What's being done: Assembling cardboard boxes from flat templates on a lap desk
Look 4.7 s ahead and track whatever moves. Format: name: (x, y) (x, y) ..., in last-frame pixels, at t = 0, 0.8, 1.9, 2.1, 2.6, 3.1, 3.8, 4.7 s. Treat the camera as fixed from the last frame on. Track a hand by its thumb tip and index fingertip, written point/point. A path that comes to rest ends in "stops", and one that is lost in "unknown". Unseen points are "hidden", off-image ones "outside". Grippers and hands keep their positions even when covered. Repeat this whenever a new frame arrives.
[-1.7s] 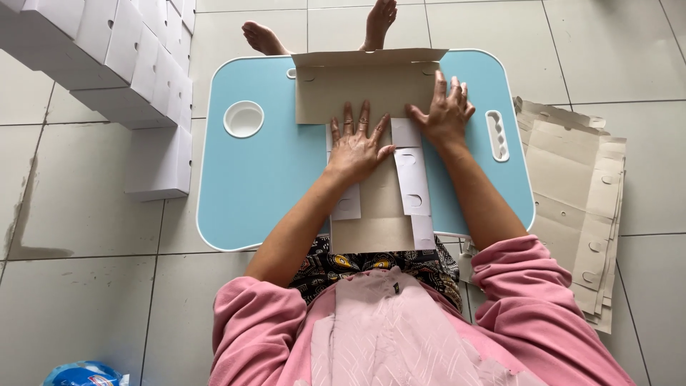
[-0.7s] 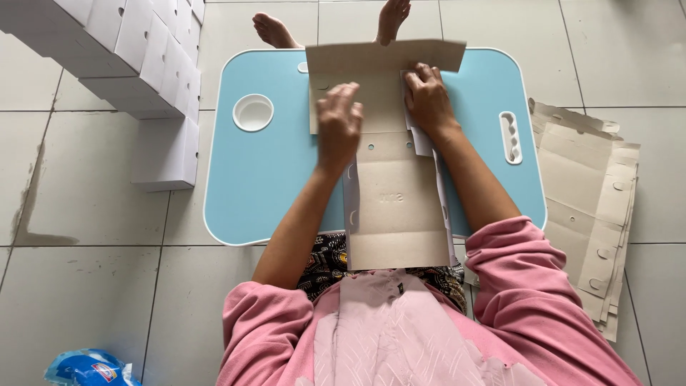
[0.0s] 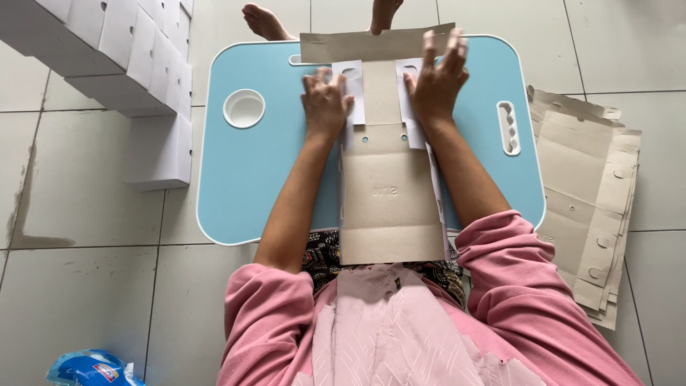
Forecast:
left hand: (350, 98)/(342, 81) (358, 87)/(343, 56) (376, 219)/(361, 183) (377, 214)/(361, 181) (376, 213)/(360, 181) (370, 247)/(369, 218) (361, 241)/(371, 225) (320, 218)/(321, 191)
right hand: (407, 71)/(431, 32) (394, 76)/(403, 51) (433, 59)/(431, 40) (447, 93)/(437, 78) (421, 255)/(427, 213) (413, 249)/(416, 216) (422, 247)/(415, 228) (434, 212)/(442, 228)

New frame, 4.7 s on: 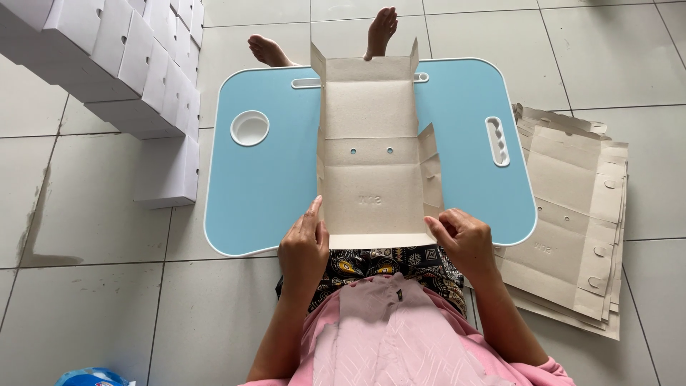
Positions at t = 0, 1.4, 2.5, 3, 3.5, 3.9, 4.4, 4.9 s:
white and brown cardboard box template: (372, 152) (363, 144) (353, 139) (357, 141) (380, 140) (391, 141) stops
left hand: (321, 224)/(321, 198) (413, 250)/(410, 232) (387, 227)/(395, 209) (398, 234)/(409, 216) (331, 205)/(330, 177) (374, 218)/(364, 200) (379, 226)/(370, 212) (385, 228)/(369, 203)
right hand: (428, 216)/(438, 233) (407, 210)/(420, 232) (408, 221)/(403, 212) (404, 220)/(403, 203) (449, 198)/(444, 187) (379, 248)/(383, 217) (393, 232)/(391, 215) (390, 234)/(386, 220)

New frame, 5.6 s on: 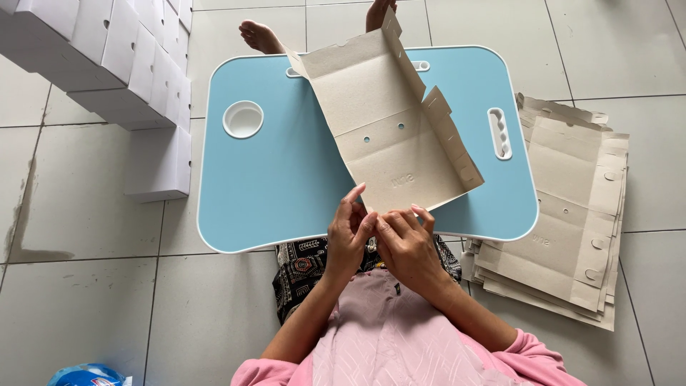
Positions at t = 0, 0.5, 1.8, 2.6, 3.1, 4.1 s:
white and brown cardboard box template: (385, 130) (365, 126) (342, 102) (344, 101) (348, 101) (372, 105)
left hand: (375, 213)/(362, 186) (309, 186)/(309, 163) (373, 107)/(383, 104) (385, 112)/(392, 101) (391, 122)/(400, 107) (315, 124)/(317, 108)
right hand: (375, 232)/(371, 219) (437, 185)/(428, 173) (399, 105)/(401, 113) (397, 109)/(396, 120) (406, 95)/(404, 103) (429, 95)/(431, 86)

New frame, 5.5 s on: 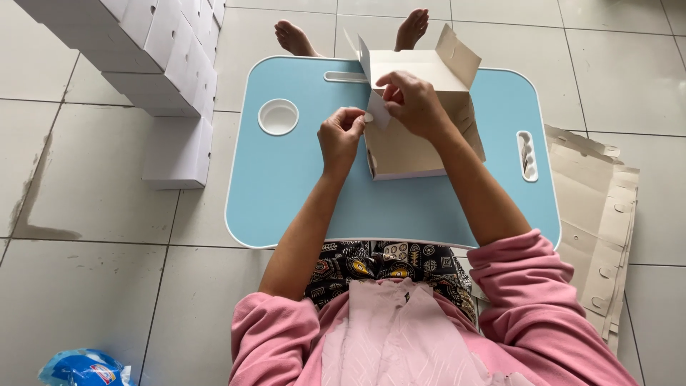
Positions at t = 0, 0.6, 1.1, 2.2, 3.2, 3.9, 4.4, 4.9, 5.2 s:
white and brown cardboard box template: (420, 109) (425, 108) (426, 109) (420, 108) (403, 114) (409, 114) (413, 104) (406, 121) (406, 132)
left hand: (362, 119)/(365, 117) (366, 119)/(371, 109) (369, 120)/(375, 110) (376, 112)/(361, 95) (351, 98)/(362, 93) (356, 118)/(369, 100) (354, 109)/(364, 88) (436, 145)/(433, 118) (447, 139)/(424, 117)
right hand: (391, 103)/(379, 88) (395, 116)/(382, 106) (399, 117)/(385, 108) (374, 128)/(368, 116) (463, 84)/(440, 81) (452, 100)/(478, 78) (438, 111)/(488, 77) (418, 129)/(441, 107) (405, 142)/(415, 130)

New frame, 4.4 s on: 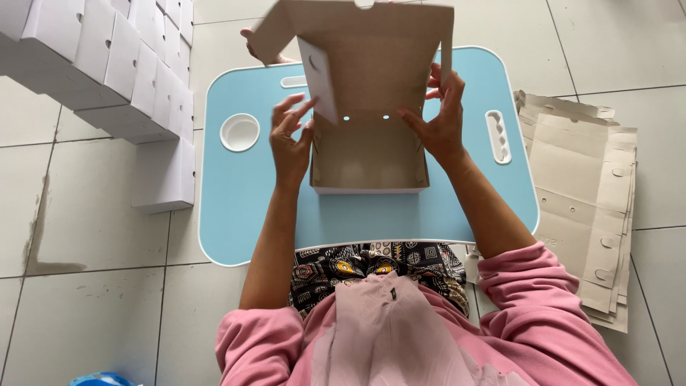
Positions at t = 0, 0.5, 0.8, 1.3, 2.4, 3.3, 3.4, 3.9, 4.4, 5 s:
white and brown cardboard box template: (368, 107) (355, 129) (354, 142) (351, 133) (333, 117) (329, 117) (329, 120) (326, 117) stops
left hand: (311, 121)/(315, 99) (375, 156)/(372, 127) (378, 151)/(357, 130) (348, 125)/(361, 120) (390, 118)/(393, 112) (384, 118)/(387, 108) (386, 120)/(390, 110) (385, 119)/(386, 107) stops
right hand: (396, 110)/(439, 69) (378, 132)/(396, 107) (368, 146)/(371, 135) (380, 148)/(383, 115) (410, 116)/(403, 112) (402, 115)/(402, 109) (404, 114)/(404, 108) (391, 122)/(388, 108) (397, 114)/(396, 106) (391, 117)/(387, 111)

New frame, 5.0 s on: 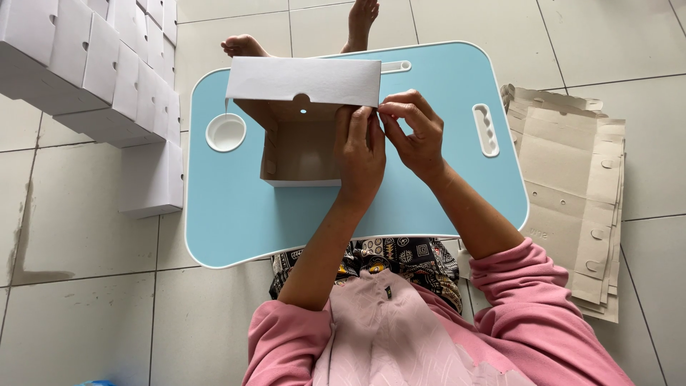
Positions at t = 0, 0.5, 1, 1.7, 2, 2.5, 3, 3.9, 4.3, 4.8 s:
white and brown cardboard box template: (311, 118) (340, 113) (372, 106) (384, 113) (386, 117) (375, 109) (376, 97) (368, 95) (368, 93) (358, 90)
left hand: (372, 116)/(374, 102) (331, 138)/(344, 110) (330, 112)/(292, 70) (361, 115)/(349, 97) (368, 121)/(362, 112) (352, 121)/(354, 115) (320, 113)/(320, 106) (329, 112)/(322, 105) (349, 128)/(334, 117) (323, 110)/(280, 75)
right hand: (381, 113)/(377, 107) (395, 104)/(416, 82) (438, 60)/(452, 74) (386, 102)/(368, 71) (367, 114)/(384, 126) (370, 75)/(421, 82) (342, 90)/(346, 96) (346, 110)/(340, 106) (352, 115)/(340, 95) (356, 112)/(332, 95)

